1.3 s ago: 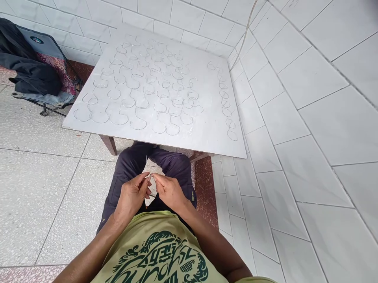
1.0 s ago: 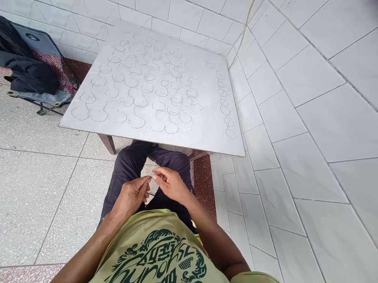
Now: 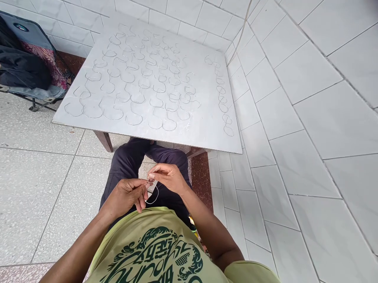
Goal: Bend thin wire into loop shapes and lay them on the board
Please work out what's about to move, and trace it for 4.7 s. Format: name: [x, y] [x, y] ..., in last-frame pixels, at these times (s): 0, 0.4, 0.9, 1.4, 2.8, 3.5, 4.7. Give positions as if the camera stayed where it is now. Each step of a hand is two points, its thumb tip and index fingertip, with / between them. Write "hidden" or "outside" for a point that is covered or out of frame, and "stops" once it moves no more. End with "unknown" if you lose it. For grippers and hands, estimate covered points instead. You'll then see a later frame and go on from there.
thin wire piece: [154, 193] [150, 187] [147, 181] [144, 174] [146, 175] [150, 178] [141, 176]
left hand: [151, 185]/[148, 199] [146, 182]/[146, 193] [145, 174]/[148, 176] [142, 171]/[147, 173] [145, 172]/[146, 178] [149, 174]/[150, 179] [138, 169]/[135, 178]
right hand: [150, 176]/[149, 177] [151, 169]/[148, 171] [154, 174]/[151, 166] [159, 167]/[152, 169] [152, 175]/[144, 173] [153, 177]/[152, 183] [139, 159]/[138, 167]

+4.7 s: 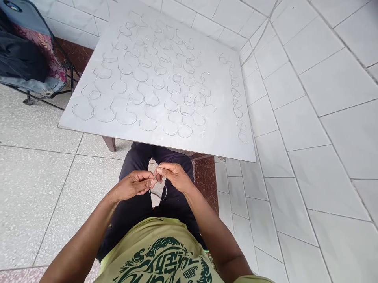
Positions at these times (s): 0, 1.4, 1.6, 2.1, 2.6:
thin wire piece: [158, 187] [166, 172] [169, 168] [179, 166] [181, 161]
left hand: [156, 181]/[151, 189] [167, 176]/[161, 183] [170, 171]/[167, 179] [179, 179]/[178, 178] [177, 168]/[176, 169]
right hand: [157, 169]/[154, 177] [174, 173]/[167, 178] [180, 169]/[173, 173] [190, 166]/[181, 169] [192, 171]/[184, 174]

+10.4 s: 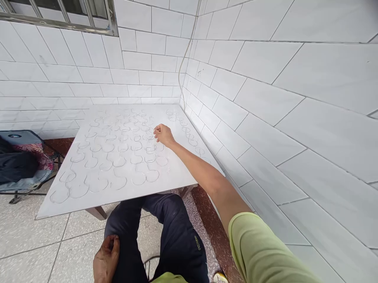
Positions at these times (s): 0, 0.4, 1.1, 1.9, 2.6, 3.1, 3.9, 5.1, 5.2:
thin wire piece: [155, 134] [149, 140] [148, 158] [152, 158] [151, 188] [149, 204] [149, 208] [142, 277] outside
left hand: [115, 237]/[117, 240] [137, 192]/[133, 186] [147, 161]/[151, 163] [144, 164]/[146, 167] [147, 190]/[150, 190] [142, 199]/[146, 195] [146, 212]/[147, 208] [152, 270]/[151, 271] [154, 282]/[152, 282]
right hand: [155, 132]/[155, 132] [150, 133]/[152, 133] [150, 145]/[151, 146] [161, 155]/[159, 156] [157, 182]/[153, 179] [153, 196]/[154, 198] [156, 211]/[152, 211] [167, 246]/[166, 255] [168, 249]/[168, 253]

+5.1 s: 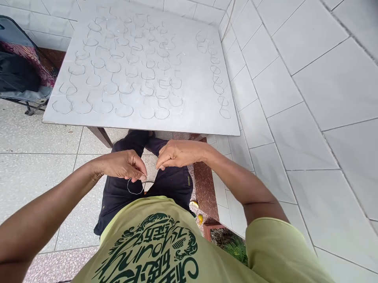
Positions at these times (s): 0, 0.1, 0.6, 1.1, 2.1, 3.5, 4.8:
thin wire piece: [138, 184] [139, 188] [142, 184] [149, 151] [147, 152] [146, 159] [148, 164]
left hand: [147, 181]/[146, 182] [147, 189]/[146, 189] [151, 183]/[147, 183] [150, 154]/[151, 156] [145, 156]/[147, 156] [145, 165]/[148, 160] [143, 168]/[146, 165]
right hand: [163, 170]/[162, 175] [164, 172]/[163, 174] [162, 169]/[163, 170] [153, 165]/[153, 174] [158, 161]/[159, 156] [154, 165]/[149, 171] [156, 155]/[153, 159]

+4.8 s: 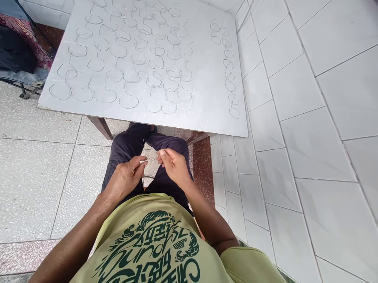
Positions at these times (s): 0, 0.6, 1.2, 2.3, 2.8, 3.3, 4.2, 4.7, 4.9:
thin wire piece: [151, 160] [147, 162] [147, 165] [143, 160] [148, 163] [149, 163] [150, 171] [142, 151] [144, 150]
left hand: [146, 165]/[148, 161] [146, 167]/[148, 171] [146, 168]/[149, 170] [138, 162]/[140, 164] [142, 162]/[143, 164] [143, 163]/[145, 160] [147, 166]/[146, 170] [139, 153]/[139, 154] [139, 152]/[142, 153]
right hand: [160, 152]/[156, 155] [150, 151]/[148, 153] [151, 155]/[148, 157] [155, 151]/[150, 153] [151, 160]/[153, 166] [154, 162]/[157, 168] [160, 142]/[149, 150] [151, 160]/[150, 168] [154, 157]/[155, 165]

